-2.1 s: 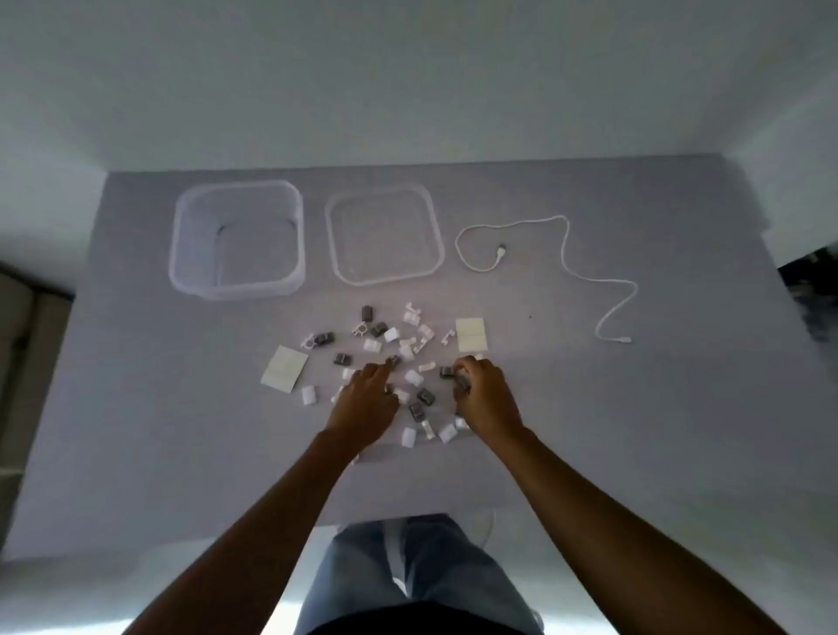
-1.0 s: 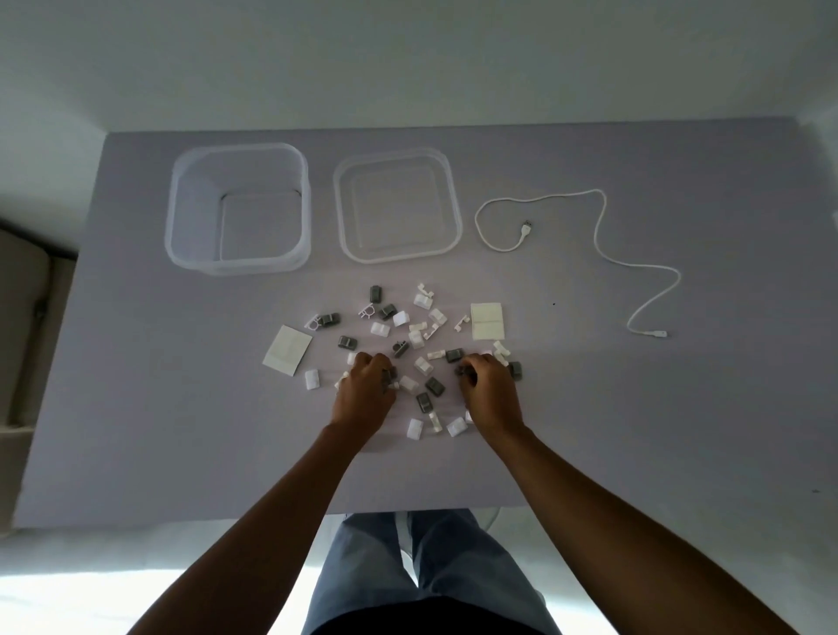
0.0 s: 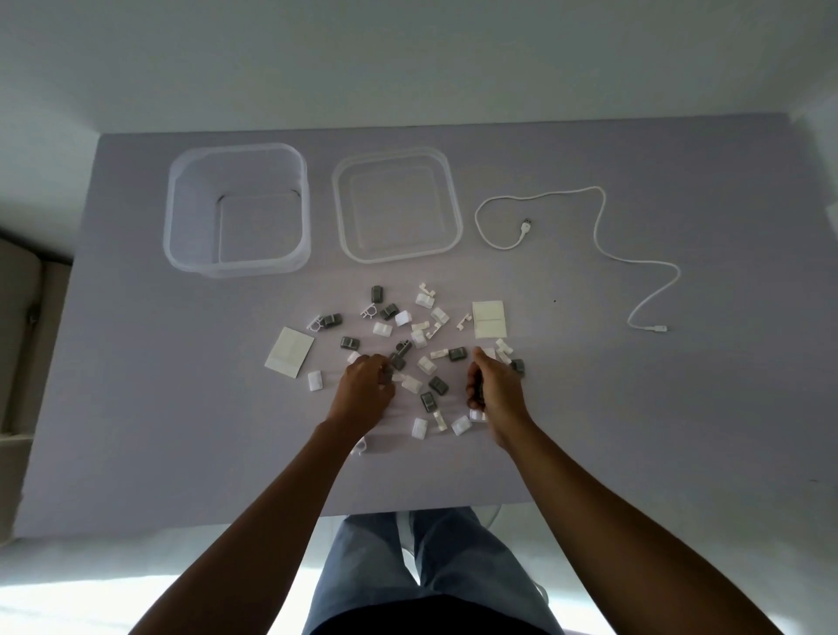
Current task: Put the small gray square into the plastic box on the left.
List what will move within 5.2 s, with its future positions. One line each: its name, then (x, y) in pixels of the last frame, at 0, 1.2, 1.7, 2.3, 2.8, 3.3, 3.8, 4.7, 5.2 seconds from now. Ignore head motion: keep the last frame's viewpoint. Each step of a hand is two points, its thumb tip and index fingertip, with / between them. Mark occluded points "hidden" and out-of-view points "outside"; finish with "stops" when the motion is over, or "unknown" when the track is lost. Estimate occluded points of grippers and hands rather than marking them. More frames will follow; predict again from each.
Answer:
small gray square clip: (439, 385) (439, 385) (437, 384) (451, 366) hidden hidden hidden hidden hidden
small gray square clip: (428, 401) (428, 401) (428, 401) (428, 401) (428, 401) (430, 399) (449, 388) hidden hidden
small gray square clip: (402, 347) (402, 347) (402, 347) (402, 347) (402, 347) (376, 348) (347, 349) hidden hidden
left hand: (390, 383)/(388, 374) (385, 347)/(388, 356) (415, 356)/(396, 354) (379, 339)/(395, 338) (393, 322)/(397, 341) (409, 336)/(395, 331) (351, 340)/(343, 340) (336, 319)/(332, 319) (346, 334)/(343, 331)
right hand: (475, 355)/(469, 376) (473, 365)/(470, 362) (434, 373)/(447, 373) (454, 369)/(447, 372) (443, 370)/(446, 383) (425, 402)/(436, 391) (434, 358)/(441, 370) (389, 314)/(390, 311) (387, 315)/(390, 317)

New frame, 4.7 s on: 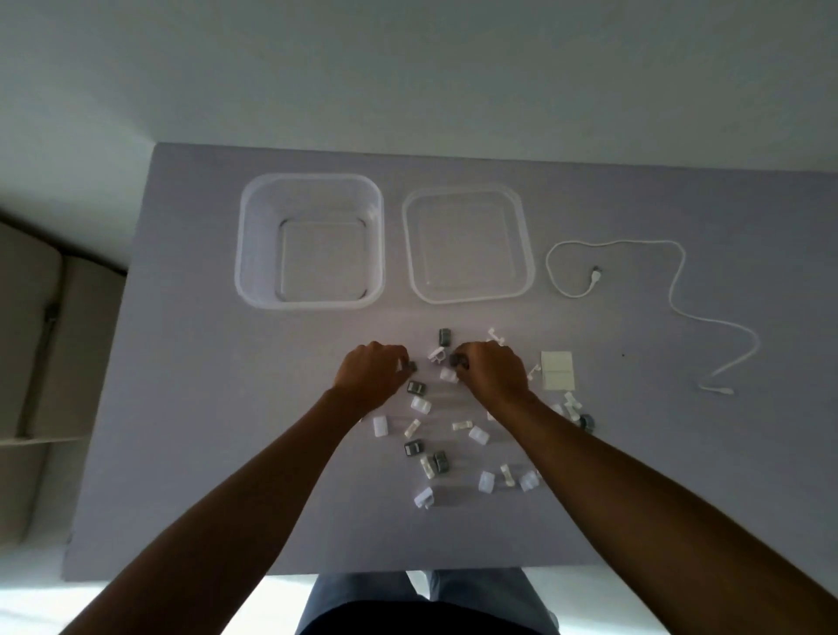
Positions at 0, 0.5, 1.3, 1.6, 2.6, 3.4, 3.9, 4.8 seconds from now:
clear plastic box: (310, 241) (310, 241) (310, 241) (310, 241) (316, 294) (307, 296) (319, 297) (329, 301)
small gray square clip: (444, 336) (444, 336) (439, 325) (438, 324) (439, 328) (356, 300) hidden hidden
small gray square clip: (416, 388) (418, 386) (402, 356) (348, 299) (357, 339) hidden hidden hidden
left hand: (408, 364)/(401, 361) (418, 381)/(412, 376) (404, 354)/(387, 360) (354, 298)/(338, 313) (362, 341)/(340, 348) (301, 353)/(304, 346) (240, 309)/(256, 311) (244, 310)/(260, 309)
right hand: (462, 362)/(460, 357) (463, 365)/(464, 366) (438, 329)/(445, 330) (437, 326)/(442, 323) (437, 327)/(443, 323) (338, 307)/(352, 304) (300, 343)/(312, 336) (332, 324)/(326, 317)

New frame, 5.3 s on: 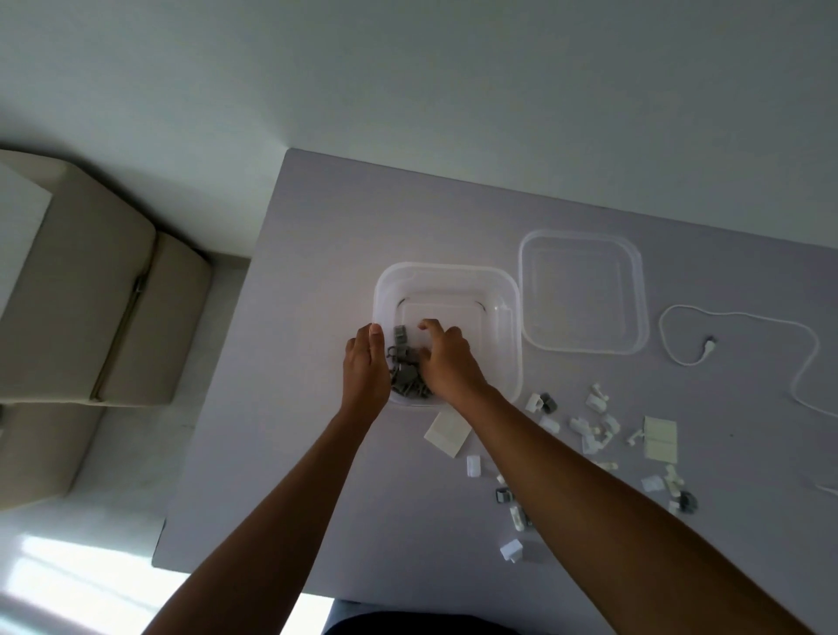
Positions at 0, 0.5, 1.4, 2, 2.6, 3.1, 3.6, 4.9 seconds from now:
small gray square clip: hidden hidden (631, 525) (631, 525) (626, 522) (598, 529) hidden hidden
small gray square clip: (547, 403) (547, 403) (571, 429) (589, 449) hidden hidden hidden hidden
left hand: (372, 330)/(381, 329) (372, 331)/(380, 330) (552, 413)/(561, 400) (580, 443)/(601, 454) (522, 503)/(508, 491) (506, 479)/(507, 493) (478, 439)/(474, 469) (382, 322)/(372, 322)
right hand: (419, 348)/(421, 325) (398, 367)/(403, 345) (688, 498)/(687, 480) (681, 518)/(678, 502) (634, 528)/(630, 535) (605, 518)/(592, 509) (542, 515)/(554, 523) (445, 363)/(452, 383)

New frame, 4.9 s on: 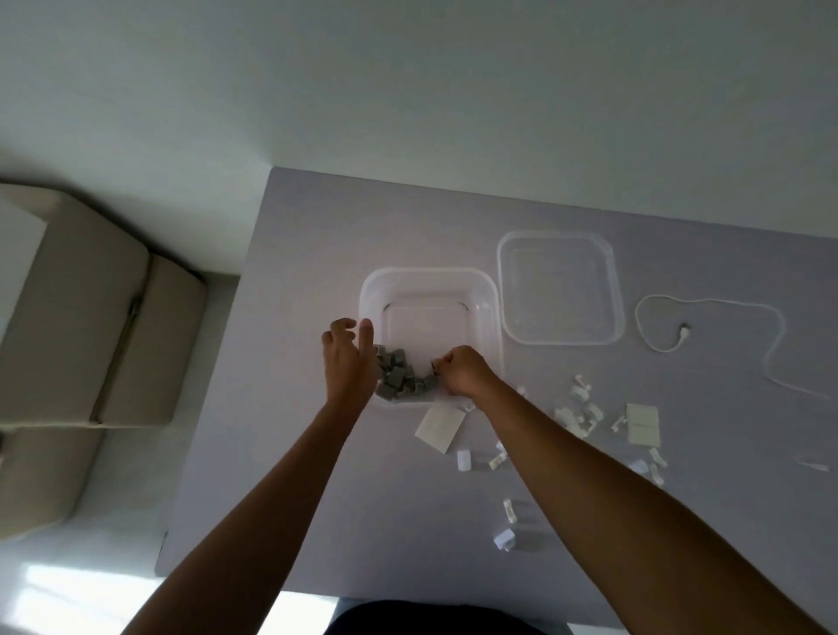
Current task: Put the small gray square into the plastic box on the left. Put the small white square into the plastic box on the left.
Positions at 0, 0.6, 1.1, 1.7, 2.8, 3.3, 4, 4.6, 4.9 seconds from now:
bunch of white square clips: hidden hidden hidden hidden (537, 421) (543, 414) (551, 403) hidden hidden
left hand: (367, 324)/(358, 325) (357, 325)/(366, 333) (361, 326)/(368, 333) (518, 381)/(523, 371) (536, 411)/(552, 411) (579, 400)/(561, 384) (558, 393)/(566, 396) (579, 399)/(579, 416) (557, 399)/(564, 413)
right hand: (430, 362)/(439, 381) (394, 349)/(397, 361) (398, 364)/(396, 364) (565, 396)/(557, 375) (647, 419)/(644, 438) (595, 413)/(596, 408) (617, 441)/(621, 423) (628, 427)/(619, 431) (622, 436)/(634, 426)

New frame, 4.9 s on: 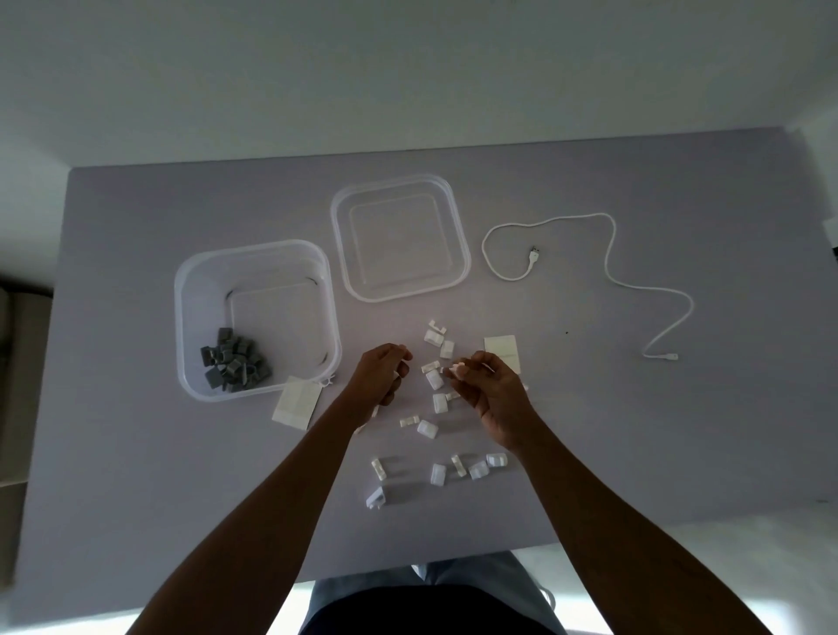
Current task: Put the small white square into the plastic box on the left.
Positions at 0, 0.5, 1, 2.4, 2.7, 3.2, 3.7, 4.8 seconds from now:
bunch of white square clips: (457, 371) (447, 371) hidden hidden (435, 394) (450, 410) hidden (421, 369)
left hand: (400, 349)/(410, 362) (391, 353)/(403, 363) (378, 354)/(383, 377) (354, 415)/(350, 422) (349, 418)/(329, 375) (330, 417)/(303, 390) (342, 399)/(331, 401) (336, 374)/(340, 382)
right hand: (459, 371)/(470, 359) (447, 372)/(450, 351) (443, 350)/(455, 343) (424, 342)/(432, 350) (438, 377)/(442, 389) (448, 403)/(436, 383) (452, 386)/(451, 408) (416, 369)/(425, 368)

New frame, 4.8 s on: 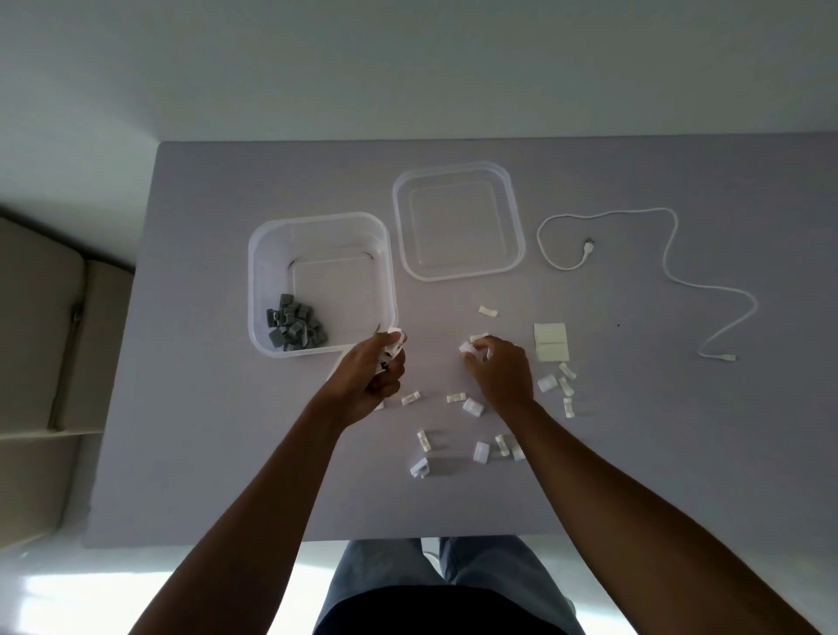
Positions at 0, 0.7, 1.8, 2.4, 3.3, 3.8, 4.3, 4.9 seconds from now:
bunch of white square clips: (392, 347) (373, 357) (258, 312) (299, 292) (321, 289) hidden hidden hidden
bunch of white square clips: (471, 347) (495, 369) (395, 291) (356, 280) (358, 324) (375, 321) stops
left hand: (398, 338)/(402, 346) (380, 349)/(395, 352) (269, 289)/(271, 295) (302, 268)/(304, 285) (324, 281)/(326, 297) (359, 297)/(356, 310) (370, 314)/(368, 303) (386, 405)/(380, 401)
right hand: (467, 346)/(475, 347) (494, 363)/(502, 378) (377, 301)/(390, 296) (346, 295)/(343, 288) (360, 326)/(349, 323) (407, 302)/(390, 304) (455, 393)/(448, 379) (474, 412)/(479, 395)

